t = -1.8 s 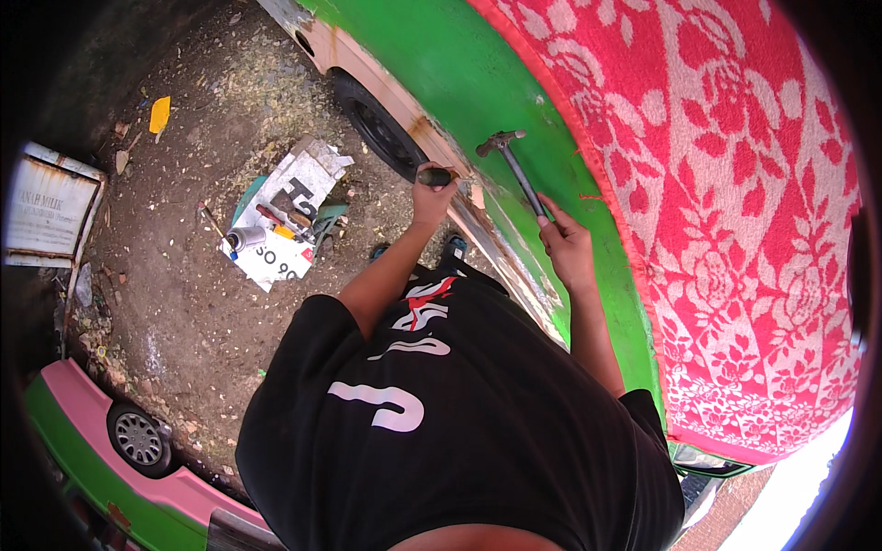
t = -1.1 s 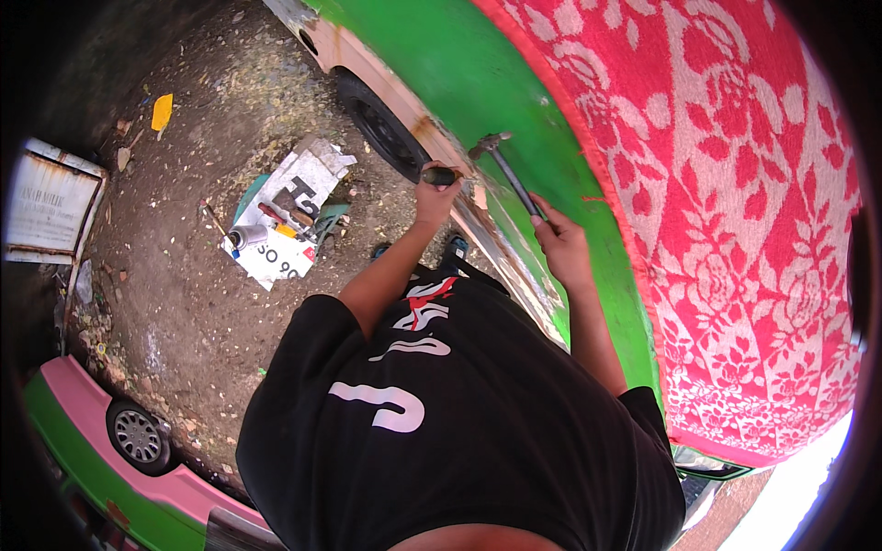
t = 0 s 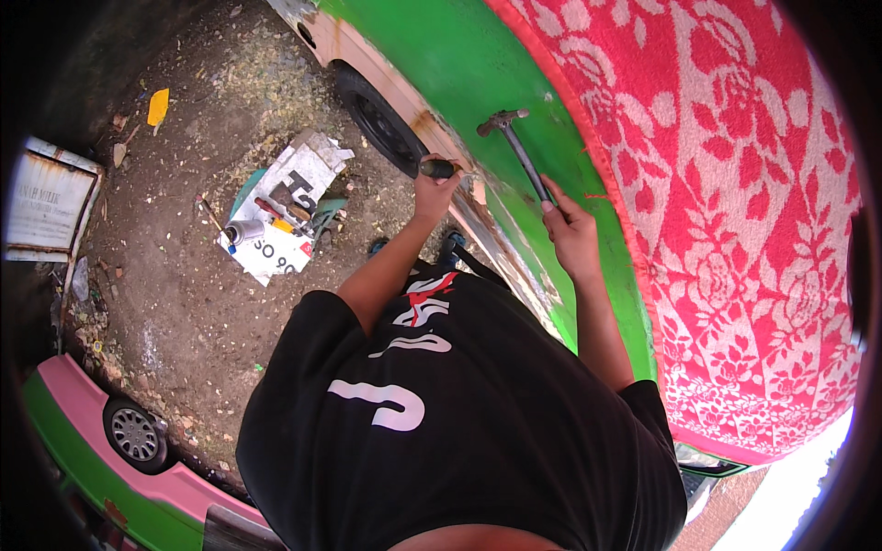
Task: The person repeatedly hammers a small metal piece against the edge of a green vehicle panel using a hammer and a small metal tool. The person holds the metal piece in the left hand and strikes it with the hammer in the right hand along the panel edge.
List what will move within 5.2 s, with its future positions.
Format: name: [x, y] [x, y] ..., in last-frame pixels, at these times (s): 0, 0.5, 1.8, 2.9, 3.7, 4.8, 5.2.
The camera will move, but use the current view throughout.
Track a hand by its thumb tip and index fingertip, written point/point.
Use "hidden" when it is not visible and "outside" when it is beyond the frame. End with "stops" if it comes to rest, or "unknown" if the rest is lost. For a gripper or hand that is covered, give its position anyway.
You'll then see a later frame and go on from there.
metal hammer: [522, 157] [515, 161] [433, 186] [517, 170] [491, 170] [548, 247] [551, 257]
dark-handled chisel: [442, 169] [444, 173] [447, 171] [443, 170] [453, 184] [437, 179] [438, 174]
left hand: [461, 174]/[445, 160] [462, 178]/[447, 163] [464, 178]/[450, 162] [462, 175]/[447, 162] [467, 191]/[458, 178] [453, 182]/[447, 171] [453, 177]/[442, 167]
right hand: [543, 207]/[542, 182] [538, 208]/[535, 183] [489, 218]/[467, 197] [540, 217]/[539, 193] [524, 204]/[517, 180] [542, 282]/[547, 299] [548, 292]/[546, 305]

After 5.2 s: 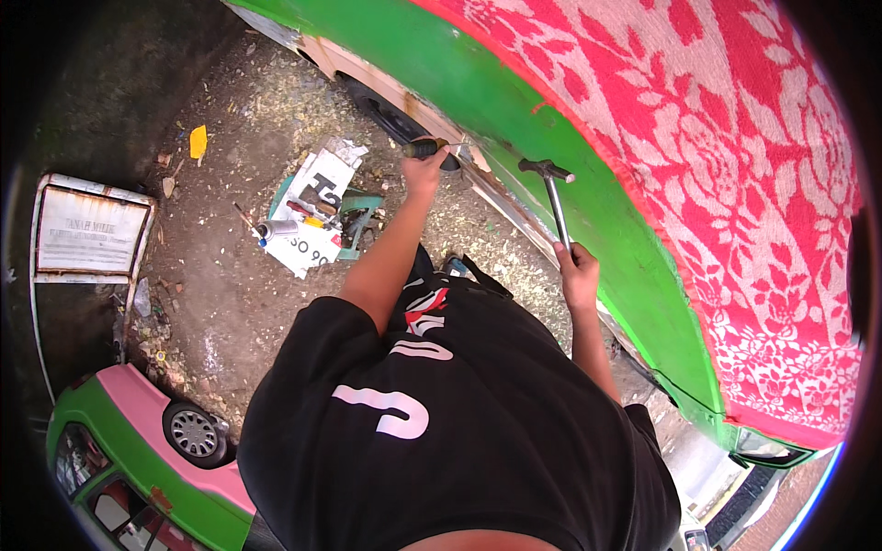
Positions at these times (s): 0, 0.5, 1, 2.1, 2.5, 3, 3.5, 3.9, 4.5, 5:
metal hammer: [555, 207] [552, 194] [554, 195] [545, 195] [506, 197] [522, 210] [565, 229] [547, 221] [523, 234] [514, 227]
dark-handled chisel: [433, 147] [432, 151] [430, 154] [442, 155] [456, 155] [451, 177] [444, 172] [453, 171] stops
left hand: [448, 148]/[436, 140] [450, 150]/[439, 145] [449, 151]/[438, 146] [459, 156]/[450, 144] [465, 159]/[464, 142] [460, 184]/[459, 168] [450, 179]/[452, 161] [455, 176]/[466, 160] [451, 170]/[465, 159] [453, 168]/[466, 158]
right hand: [556, 244]/[560, 261] [557, 232]/[561, 249] [559, 234]/[563, 249] [557, 231]/[559, 243] [526, 227]/[531, 222] [537, 240]/[540, 233] [569, 264]/[568, 259] [541, 258]/[538, 256] [509, 269]/[506, 270] [499, 264]/[503, 264]

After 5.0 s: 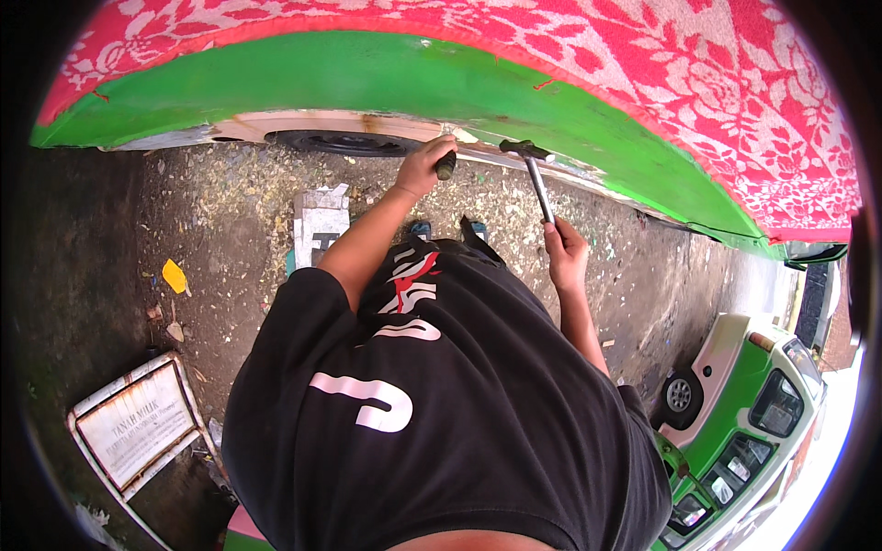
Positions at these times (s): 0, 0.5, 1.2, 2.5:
metal hammer: [539, 186] [485, 203] [499, 213] [537, 194]
dark-handled chisel: [446, 161] [450, 158] [455, 151] [429, 152]
left hand: [447, 160]/[454, 145] [452, 159]/[460, 143] [457, 151]/[462, 137] [445, 152]/[437, 139]
right hand: [546, 226]/[546, 222] [506, 225]/[512, 215] [512, 227]/[518, 217] [544, 226]/[546, 224]

